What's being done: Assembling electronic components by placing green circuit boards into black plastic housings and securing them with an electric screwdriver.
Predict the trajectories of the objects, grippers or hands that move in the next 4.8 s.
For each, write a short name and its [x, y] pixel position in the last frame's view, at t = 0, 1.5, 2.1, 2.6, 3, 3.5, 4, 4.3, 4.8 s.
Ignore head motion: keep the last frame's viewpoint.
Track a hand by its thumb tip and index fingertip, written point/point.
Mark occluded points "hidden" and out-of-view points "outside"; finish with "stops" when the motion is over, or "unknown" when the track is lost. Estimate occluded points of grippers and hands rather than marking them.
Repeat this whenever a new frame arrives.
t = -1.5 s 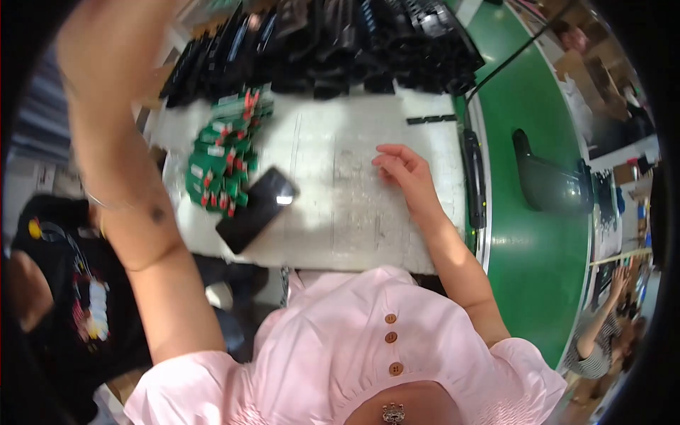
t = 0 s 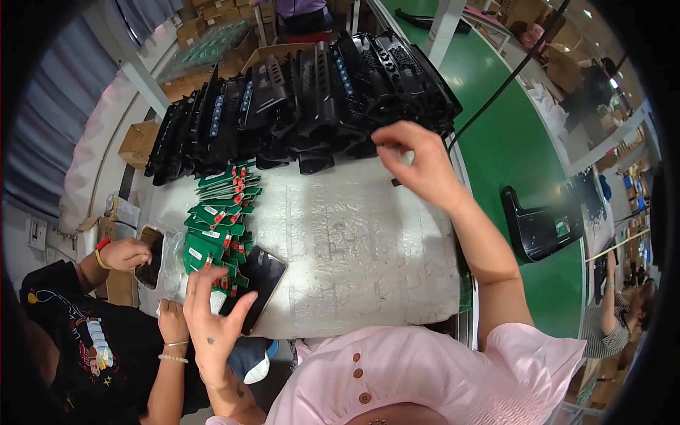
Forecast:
black plastic housing: hidden [360, 258] [366, 314] stops
black plastic housing: hidden [193, 120] [350, 236] [352, 273] [364, 276] stops
black plastic housing: hidden hidden hidden [195, 132] [198, 100] [345, 235] [343, 231] [360, 239] [360, 239]
black plastic housing: hidden hidden hidden hidden hidden hidden [191, 134] [176, 143] [370, 200]
left hand: [251, 296]/[222, 276] [201, 116]/[195, 119] [312, 273]/[314, 266] [205, 117]/[196, 118] [180, 107]/[175, 109] [326, 226]/[329, 220] [200, 121]/[186, 121] [167, 106]/[158, 103] [314, 184]/[326, 172]
right hand: [387, 151]/[382, 138] [386, 240]/[381, 218] [396, 210]/[390, 196] [374, 272]/[368, 245] [374, 272]/[371, 244] [374, 219]/[367, 201] [366, 211]/[356, 206] [376, 222]/[364, 216] [411, 285]/[399, 270]

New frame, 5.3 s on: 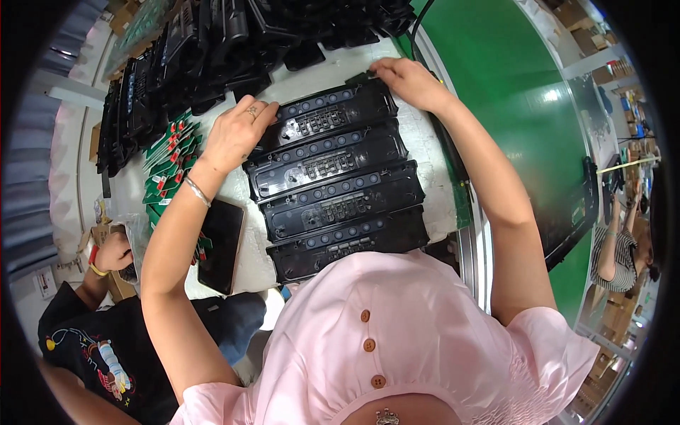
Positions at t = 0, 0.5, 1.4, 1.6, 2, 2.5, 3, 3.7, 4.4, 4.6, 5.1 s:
green circuit board: hidden hidden hidden hidden hidden hidden hidden hidden [160, 229] [161, 229] [173, 246]
thin black strip: [367, 75] [360, 57] stops
left hand: [269, 120]/[275, 105] [290, 148]/[292, 119] [305, 148]/[297, 115] [275, 129]/[290, 108] [293, 175]/[302, 156] [280, 175]/[288, 156] [290, 215]/[301, 204] [297, 255]/[305, 241] [158, 267]/[159, 264] [168, 257]/[167, 253] [159, 269]/[165, 256]
right hand: [383, 70]/[374, 65] [338, 118]/[325, 99] [325, 119]/[322, 98] [335, 112]/[321, 94] [333, 170]/[325, 155] [345, 163]/[339, 150] [367, 207]/[356, 198] [372, 243]/[365, 236] [232, 207]/[214, 201] [169, 223]/[162, 214] [164, 247]/[155, 226]

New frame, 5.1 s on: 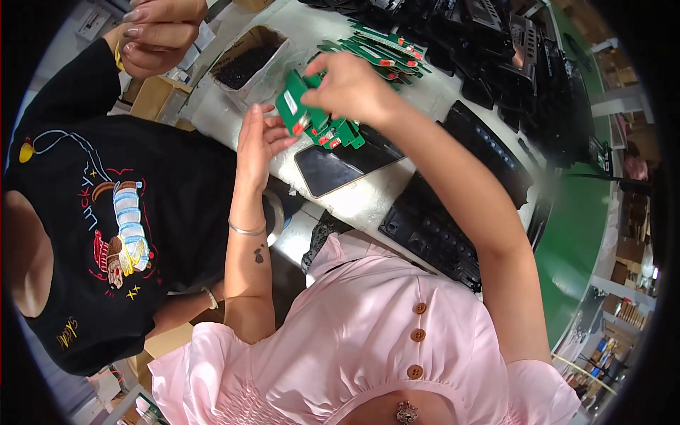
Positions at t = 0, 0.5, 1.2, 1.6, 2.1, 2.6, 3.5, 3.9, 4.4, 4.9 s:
green circuit board: hidden hidden [302, 77] [405, 87] [456, 104] [498, 157] stops
green circuit board: [294, 106] [294, 111] [283, 94] [389, 85] [427, 97] [433, 133] [428, 139] [433, 137] [474, 182] [462, 190]
green circuit board: hidden hidden hidden hidden hidden [431, 145] [433, 147] [437, 146] [464, 187] [443, 211]
green circuit board: hidden hidden hidden hidden hidden [443, 170] [443, 176] [446, 177] [441, 185] [436, 193]
left hand: [263, 107]/[276, 104] [292, 120]/[278, 105] [270, 96]/[255, 80] [387, 64]/[418, 65] [429, 79]/[460, 89] [428, 120]/[458, 135] [418, 126]/[455, 145] [424, 125]/[457, 142] [469, 175]/[482, 194] [465, 255]/[468, 217]
right hand: [308, 100]/[312, 76] [314, 122]/[320, 101] [312, 91]/[315, 57] [430, 84]/[450, 53] [479, 141]/[480, 123] [511, 185]/[515, 164] [509, 178]/[510, 168] [510, 179]/[512, 169] [473, 213]/[489, 192] [464, 219]/[474, 193]

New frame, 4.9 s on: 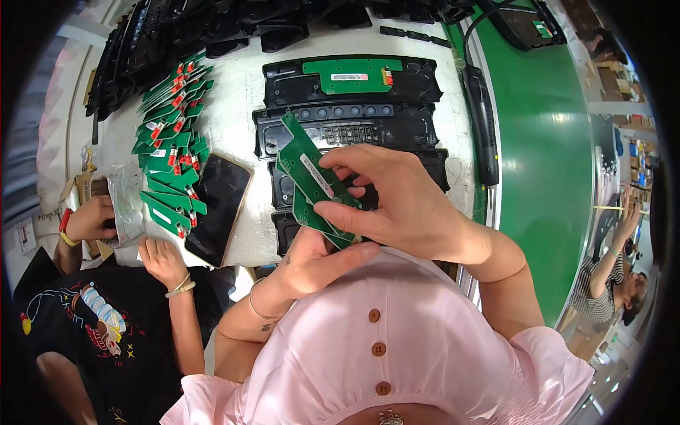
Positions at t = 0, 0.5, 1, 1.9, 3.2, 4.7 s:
green circuit board: [317, 175] [362, 112] [335, 123] [341, 117] stops
green circuit board: [313, 212] [275, 210] [259, 203] [253, 198] [360, 169] [364, 150]
green circuit board: [295, 206] [297, 216] [280, 217] [276, 217] hidden [366, 220]
left hand: [365, 245]/[358, 182] [302, 226]/[287, 172] [276, 208]/[273, 163] [270, 198]/[272, 150] outside [337, 243]/[331, 234]
right hand: [333, 212]/[333, 165] [398, 137]/[380, 96] [366, 142]/[350, 119] [368, 156]/[367, 135] [408, 191]/[398, 170] [399, 241]/[392, 225]

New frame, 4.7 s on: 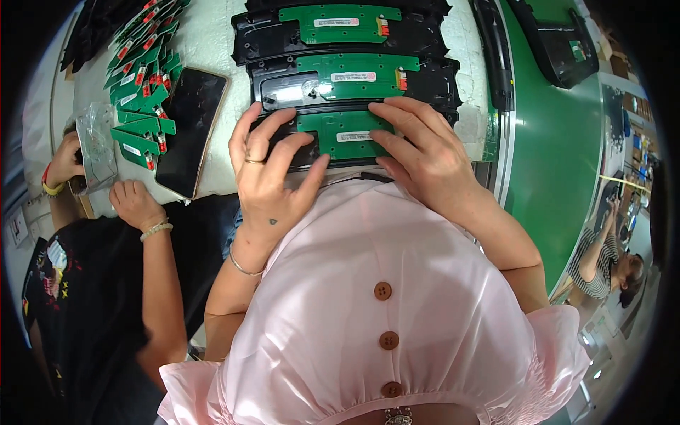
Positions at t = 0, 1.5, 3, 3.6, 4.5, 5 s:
green circuit board: [353, 136] [339, 123] stops
black electric screwdriver: [496, 51] [469, 28] [545, 21] outside [568, 72] hidden
small black screws: hidden [85, 149] [87, 121] [329, 23] [333, 53] [331, 65]
left hand: [316, 157]/[308, 141] [91, 150]/[83, 154] [71, 120]/[74, 112] outside [325, 14]/[360, 21] [338, 34]/[369, 34]
right hand: [393, 159]/[384, 134] [460, 23]/[475, 6] outside unknown

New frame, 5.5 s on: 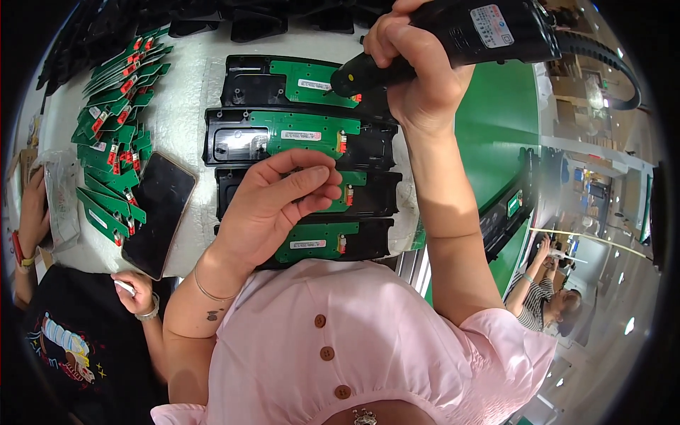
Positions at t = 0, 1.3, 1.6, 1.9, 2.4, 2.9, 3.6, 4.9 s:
black electric screwdriver: [452, 42] [448, 47] [445, 49] [447, 56] [442, 46] [435, 45] [572, 224] outside
small black screws: [305, 195] hidden [297, 197] [297, 197] [297, 198] [296, 198] [283, 160] [294, 145]
right hand: [398, 20]/outside [395, 27]/[407, 3] [390, 34]/[405, 7] [388, 36]/[406, 13] [387, 31]/[399, 9] [369, 38]/[385, 20] [512, 253]/[558, 198] outside

